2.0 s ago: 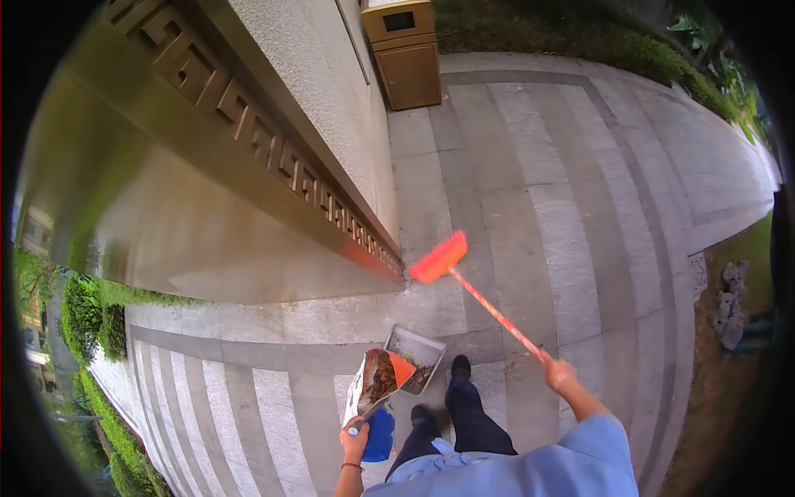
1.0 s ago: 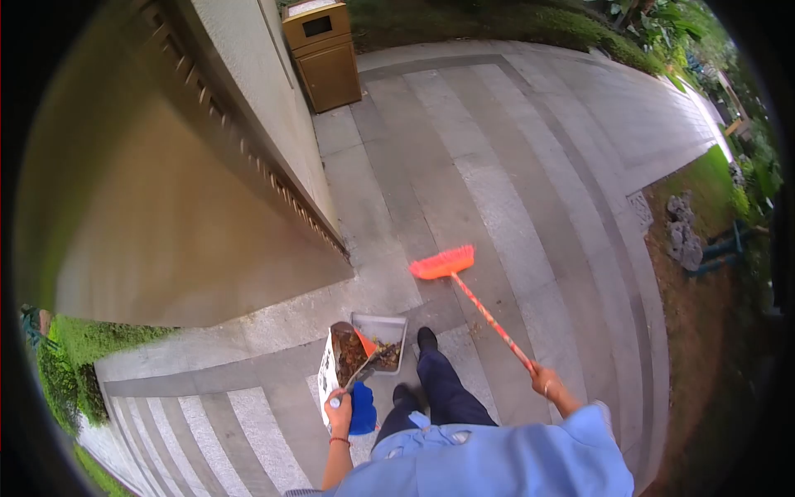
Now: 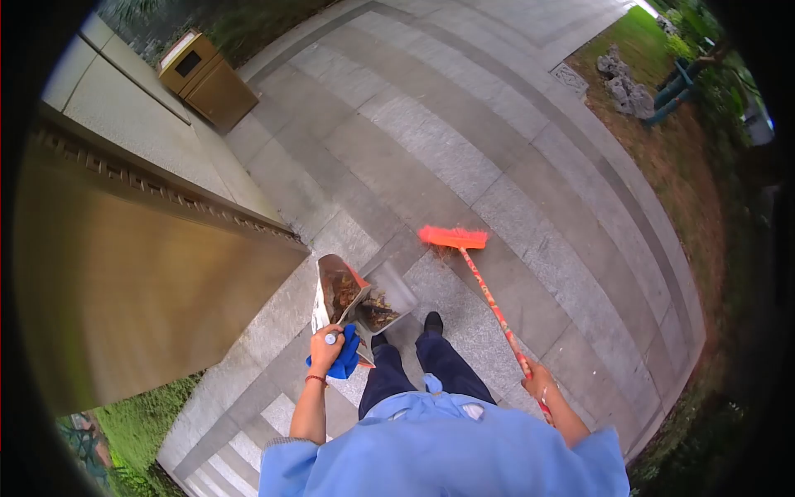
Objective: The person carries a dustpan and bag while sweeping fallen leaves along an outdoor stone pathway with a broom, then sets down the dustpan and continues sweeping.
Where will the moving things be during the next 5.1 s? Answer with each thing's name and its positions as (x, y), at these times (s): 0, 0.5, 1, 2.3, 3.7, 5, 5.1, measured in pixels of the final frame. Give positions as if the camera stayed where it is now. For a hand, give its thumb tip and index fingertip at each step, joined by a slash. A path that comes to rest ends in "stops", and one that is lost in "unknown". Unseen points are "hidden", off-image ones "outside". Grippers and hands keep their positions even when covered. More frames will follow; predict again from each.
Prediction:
orange broom: (462, 250) (456, 261) (409, 246) (438, 290) (568, 248) (627, 264) (628, 260)
gray long-handled dustpan: (384, 298) (386, 303) (381, 304) (369, 304) (500, 233) (610, 199) (618, 202)
white and orange bag: (338, 293) (349, 288) (339, 286) (312, 293) (429, 225) (598, 173) (607, 175)
blue cloth: (344, 353) (347, 341) (329, 344) (329, 348) (442, 259) (593, 189) (604, 191)
left hand: (342, 336)/(340, 330) (352, 316)/(352, 311) (329, 322)/(329, 317) (325, 323)/(325, 320) (434, 228)/(433, 228) (595, 164)/(588, 166) (605, 164)/(600, 168)
right hand: (525, 379)/(526, 362) (463, 390)/(469, 388) (454, 392)/(458, 390) (438, 425)/(439, 427) (546, 371)/(540, 376) (632, 373)/(622, 385) (636, 372)/(625, 382)

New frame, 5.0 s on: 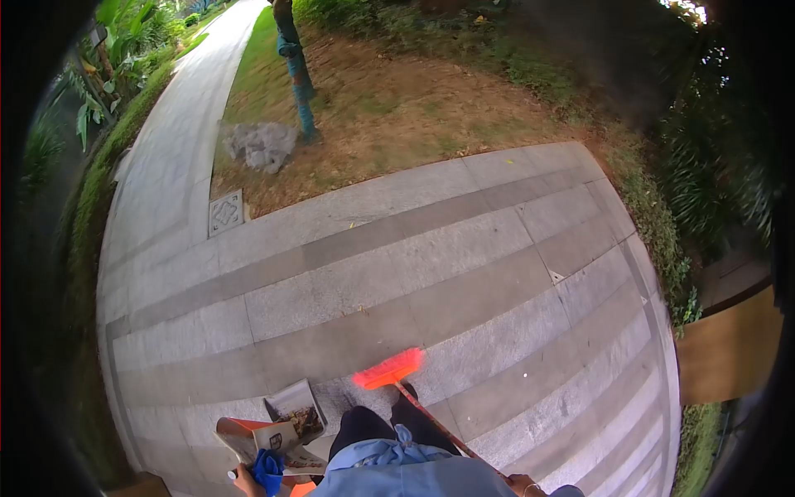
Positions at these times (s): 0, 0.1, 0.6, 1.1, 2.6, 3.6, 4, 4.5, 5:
orange broom: (397, 383) (394, 378) (331, 268) (483, 209) (525, 119) (328, 150) (306, 160) (314, 228) (311, 202)
gray long-handled dustpan: (297, 410) (303, 404) (305, 349) (308, 306) (411, 140) (336, 231) (325, 235) stops
white and orange bag: (257, 439) (261, 433) (248, 402) (250, 342) (393, 146) (321, 266) (316, 271) stops
blue cloth: (267, 471) (271, 464) (267, 417) (276, 370) (407, 157) (367, 267) (363, 264) (355, 259) (356, 262)
left hand: (241, 463)/(244, 463) (242, 456)/(247, 457) (242, 409)/(244, 409) (251, 355)/(253, 355) (388, 144)/(389, 156) (347, 274)/(344, 275) (347, 268)/(343, 271) (340, 264)/(338, 267) (339, 265)/(338, 268)
right hand: (502, 475)/(507, 482) (505, 473)/(509, 476) (432, 368)/(439, 377) (511, 314)/(521, 319) (526, 152)/(527, 154) (405, 162)/(406, 163) (400, 146)/(400, 145) (427, 164)/(426, 166) (416, 162)/(414, 162)

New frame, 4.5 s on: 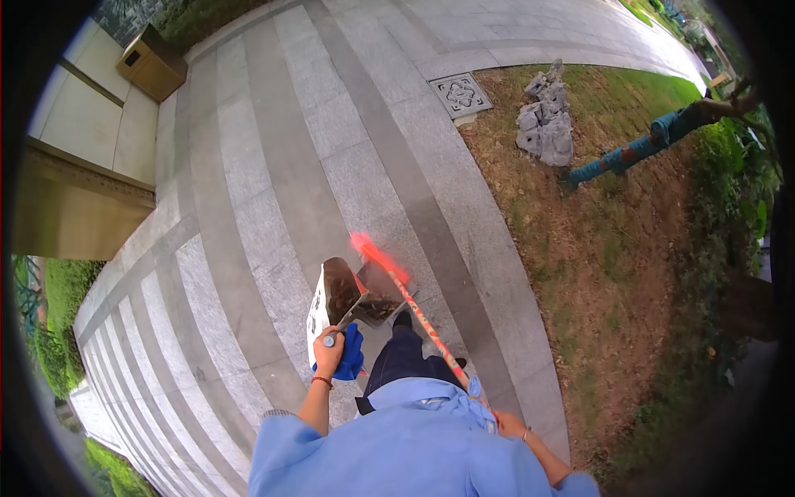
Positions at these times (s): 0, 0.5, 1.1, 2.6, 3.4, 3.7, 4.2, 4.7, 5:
orange broom: (393, 275) (428, 261) (339, 178) (295, 312) (285, 131) (251, 76) (258, 93) (226, 42) (184, 82)
gray long-handled dustpan: (381, 294) (377, 293) (367, 302) (334, 361) (238, 237) (213, 208) (181, 156) (186, 131) (182, 124)
white and orange bag: (334, 298) (328, 302) (329, 341) (301, 400) (210, 293) (182, 251) (158, 185) (162, 157) (161, 148)
blue cloth: (350, 352) (347, 354) (365, 386) (350, 410) (235, 322) (196, 267) (168, 200) (165, 169) (170, 151)
left hand: (340, 335)/(339, 331) (340, 334)/(338, 330) (348, 375)/(343, 371) (325, 408)/(324, 407) (208, 328)/(208, 331) (176, 272)/(176, 275) (153, 205)/(152, 208) (147, 176)/(148, 182) (152, 159)/(153, 163)
right hand: (486, 423)/(488, 416) (490, 408)/(493, 403) (448, 254)/(448, 247) (470, 316)/(473, 306) (383, 195)/(389, 199) (298, 118)/(307, 126) (305, 129)/(320, 138) (263, 57)/(270, 63) (242, 51)/(252, 53)

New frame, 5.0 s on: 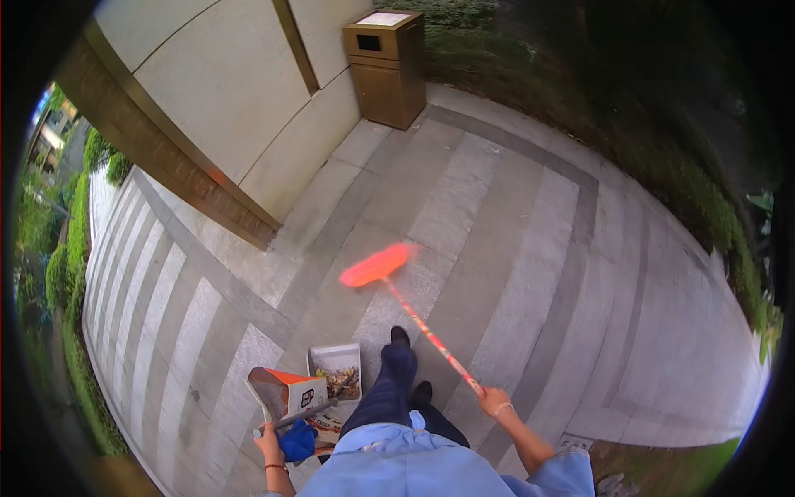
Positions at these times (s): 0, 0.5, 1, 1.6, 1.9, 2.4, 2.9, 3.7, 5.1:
orange broom: (385, 278) (358, 246) (446, 200) (476, 175) (537, 166) (553, 157) (534, 203) (504, 150) (511, 66)
gray long-handled dustpan: (335, 372) (332, 315) (339, 263) (404, 217) (450, 199) (491, 175) (480, 175) (477, 178) (486, 114)
white and orange bag: (288, 394) (284, 343) (300, 292) (362, 225) (402, 190) (457, 159) (458, 154) (455, 156) (452, 100)
blue cloth: (297, 441) (311, 378) (324, 329) (381, 263) (412, 225) (445, 186) (434, 171) (430, 176) (468, 121)
left hand: (269, 422)/(268, 421) (283, 369)/(281, 367) (296, 328)/(294, 326) (345, 249)/(344, 248) (386, 210)/(384, 208) (440, 173)/(439, 171) (441, 164)/(442, 164) (441, 167)/(442, 166) (447, 101)/(445, 104)
right hand: (478, 388)/(483, 394) (484, 272)/(496, 279) (573, 227)/(590, 237) (585, 209)/(594, 218) (631, 227)/(637, 239) (566, 241)/(569, 239) (528, 313)/(537, 317) (507, 244)/(507, 249) (551, 110)/(550, 115)

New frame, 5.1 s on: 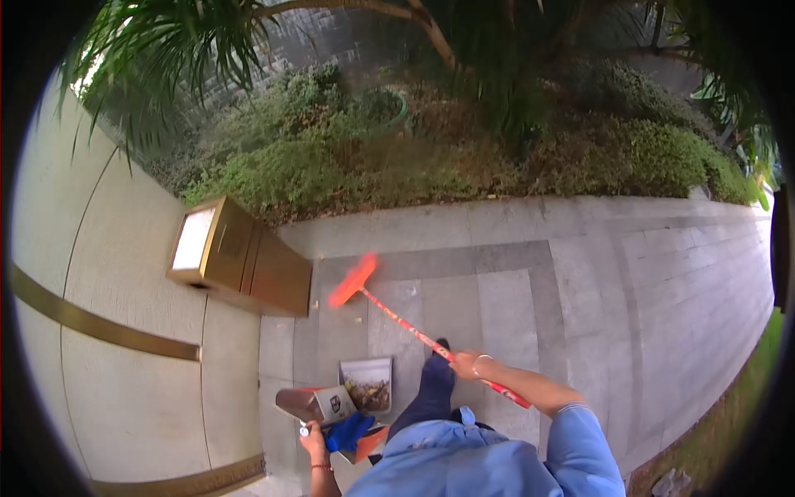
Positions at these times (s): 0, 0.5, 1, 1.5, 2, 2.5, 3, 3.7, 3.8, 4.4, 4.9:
orange broom: (361, 288) (466, 251) (572, 210) (505, 187) (595, 266) (634, 210) (598, 295) (646, 363) (623, 356) (618, 327) (602, 309)
gray long-handled dustpan: (366, 385) (397, 298) (456, 268) (491, 281) (494, 282) (551, 266) (556, 279) (559, 311) (555, 312) (546, 315) (559, 312)
white and orange bag: (317, 405) (343, 319) (412, 271) (450, 274) (463, 266) (518, 248) (530, 254) (539, 280) (534, 280) (532, 277) (546, 269)
blue cloth: (349, 431) (369, 349) (409, 320) (438, 320) (445, 311) (507, 290) (507, 289) (507, 302) (502, 304) (498, 312) (514, 299)
left hand: (313, 421)/(314, 423) (340, 339)/(338, 339) (384, 302)/(382, 301) (415, 294)/(413, 294) (437, 289)/(437, 287) (497, 272)/(495, 269) (507, 274)/(507, 271) (513, 286)/(515, 284) (509, 288)/(510, 287) (506, 293)/(508, 292) (525, 275)/(523, 275)
right hand: (452, 362)/(454, 358) (551, 342)/(549, 333) (604, 310)/(603, 305) (565, 270)/(560, 266) (609, 371)/(608, 367) (627, 270)/(625, 271) (583, 413)/(586, 410) (580, 419)/(586, 420) (552, 432)/(558, 430) (540, 435)/(555, 422) (550, 440)/(554, 432)

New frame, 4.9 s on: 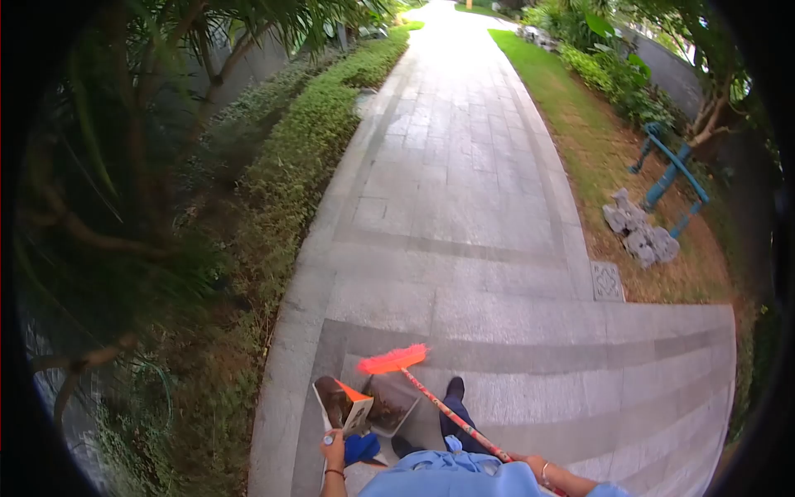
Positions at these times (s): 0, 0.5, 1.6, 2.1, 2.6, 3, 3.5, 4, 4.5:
orange broom: (402, 369) (481, 221) (489, 137) (487, 103) (482, 106) (481, 63) (487, 79) (485, 55) (496, 65)
gray long-handled dustpan: (389, 404) (401, 330) (430, 145) (438, 114) (441, 94) (445, 84) (454, 73) (457, 62) (464, 59)
white and orange bag: (342, 404) (353, 336) (402, 139) (413, 108) (420, 90) (427, 77) (437, 66) (442, 57) (452, 55)
blue cloth: (360, 449) (386, 369) (410, 159) (429, 119) (433, 97) (438, 85) (446, 72) (449, 61) (457, 58)
left hand: (340, 431)/(340, 431) (356, 348)/(350, 356) (391, 139)/(386, 148) (414, 106)/(409, 113) (420, 90)/(418, 92) (425, 75)/(422, 78) (435, 65)/(433, 67) (441, 56)/(439, 57) (448, 52)/(446, 53)
right hand: (508, 469)/(504, 455) (530, 335)/(530, 327) (514, 202)/(513, 209) (514, 148)/(514, 154) (509, 142)/(511, 146) (499, 87)/(499, 89) (504, 101)/(505, 103) (501, 73)/(500, 73) (513, 80)/(513, 81)

